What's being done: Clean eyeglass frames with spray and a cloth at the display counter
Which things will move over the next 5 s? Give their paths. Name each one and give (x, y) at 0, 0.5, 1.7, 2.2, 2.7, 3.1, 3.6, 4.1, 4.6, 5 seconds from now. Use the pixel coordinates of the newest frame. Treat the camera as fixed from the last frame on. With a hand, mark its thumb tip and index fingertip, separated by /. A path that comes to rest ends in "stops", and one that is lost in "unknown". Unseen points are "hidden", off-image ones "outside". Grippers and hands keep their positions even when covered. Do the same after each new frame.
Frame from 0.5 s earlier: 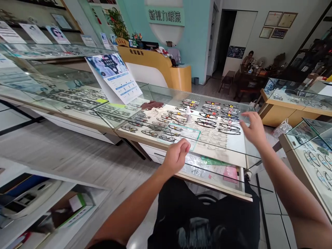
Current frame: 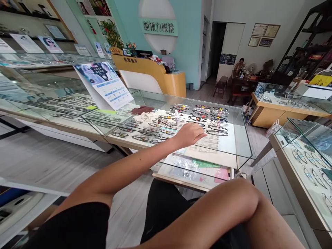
left hand: (206, 135)/(200, 137) (218, 125)/(219, 121) (216, 120)/(212, 121) (211, 114)/(211, 118) (216, 120)/(213, 121) (216, 121)/(213, 123) (216, 123)/(213, 124) (216, 124)/(213, 124) (208, 123)/(208, 126) (208, 122)/(206, 127)

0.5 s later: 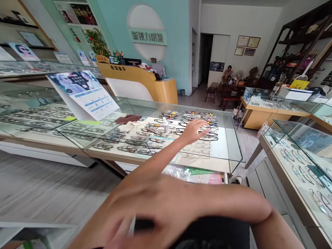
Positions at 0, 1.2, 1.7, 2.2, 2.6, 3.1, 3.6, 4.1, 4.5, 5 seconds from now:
left hand: (208, 130)/(208, 126) (206, 125)/(202, 127) (201, 119)/(202, 124) (206, 125)/(203, 126) (206, 126)/(203, 128) (206, 128)/(203, 129) (206, 129)/(203, 129) (198, 128)/(198, 131) (198, 127)/(196, 133) (200, 121)/(192, 132)
right hand: (111, 248)/(118, 226) (203, 126)/(205, 129) (207, 123)/(209, 127) (206, 124)/(208, 129) (206, 124)/(209, 130) stops

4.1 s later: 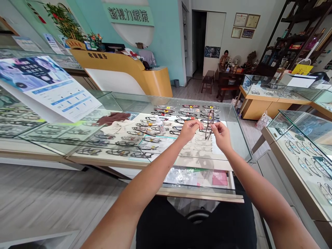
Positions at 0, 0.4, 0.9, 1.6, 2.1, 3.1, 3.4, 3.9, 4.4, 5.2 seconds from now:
dark-framed eyeglasses: (210, 125) (209, 125) (209, 124) (208, 126) (208, 125) (207, 125) (206, 121) (204, 120) (214, 119) (219, 116)
small white spray bottle: (160, 125) (160, 125) (160, 125) (160, 125) (160, 125) (160, 125) (160, 125) (160, 125) (159, 115) (160, 113)
left hand: (200, 126)/(200, 130) (199, 126)/(197, 132) (202, 117)/(193, 130) (207, 128)/(205, 126) (208, 128)/(205, 126) (208, 126)/(203, 126) (204, 120)/(201, 122) (201, 122)/(199, 120) (161, 112)/(161, 108) (163, 115)/(161, 111)
right hand: (210, 123)/(212, 129) (210, 123)/(212, 129) (210, 123)/(212, 129) (209, 124)/(211, 130) (210, 123)/(210, 130) (218, 128)/(219, 118) (214, 130)/(214, 121) (198, 126)/(199, 124) (207, 124)/(205, 122) (211, 121)/(210, 118)

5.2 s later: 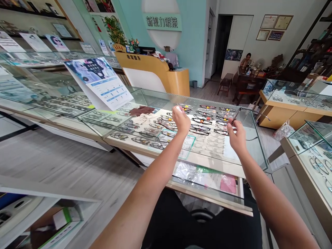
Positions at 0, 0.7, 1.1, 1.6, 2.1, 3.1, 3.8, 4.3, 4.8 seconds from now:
dark-framed eyeglasses: (236, 120) (231, 115) (226, 117) (227, 119) (228, 123) (234, 126) (255, 92) (222, 109) (220, 114)
small white spray bottle: (179, 111) (208, 113) (211, 116) (207, 118) (208, 121) (210, 126) (202, 96) (195, 108) (199, 116)
left hand: (182, 113)/(181, 109) (214, 114)/(210, 110) (210, 118)/(212, 115) (209, 117)/(208, 117) (208, 122)/(209, 120) (212, 125)/(212, 124) (207, 97)/(205, 97) (201, 108)/(197, 107) (203, 120)/(201, 117)
right hand: (228, 123)/(226, 121) (224, 121)/(221, 120) (220, 122)/(219, 120) (221, 123)/(220, 121) (222, 125)/(220, 123) (227, 128)/(226, 126) (241, 99)/(240, 95) (218, 111)/(214, 111) (214, 117)/(210, 116)

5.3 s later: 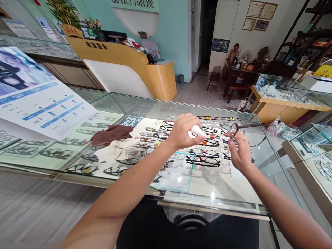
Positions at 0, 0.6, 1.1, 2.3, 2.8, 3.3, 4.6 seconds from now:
dark-framed eyeglasses: (234, 131) (244, 120) (245, 109) (242, 118) (241, 120) (244, 118) (247, 114)
small white spray bottle: (198, 131) (202, 206) (197, 196) (156, 145) (164, 138) (166, 132) (202, 145)
left hand: (206, 136)/(197, 131) (192, 197)/(196, 196) (188, 187)/(191, 186) (153, 143)/(155, 146) (160, 138)/(164, 139) (159, 131)/(164, 132) (200, 146)/(202, 146)
right hand: (229, 139)/(223, 138) (237, 130)/(232, 129) (237, 120)/(230, 120) (236, 128)/(229, 126) (234, 128)/(229, 127) (238, 126)/(232, 123) (242, 123)/(236, 123)

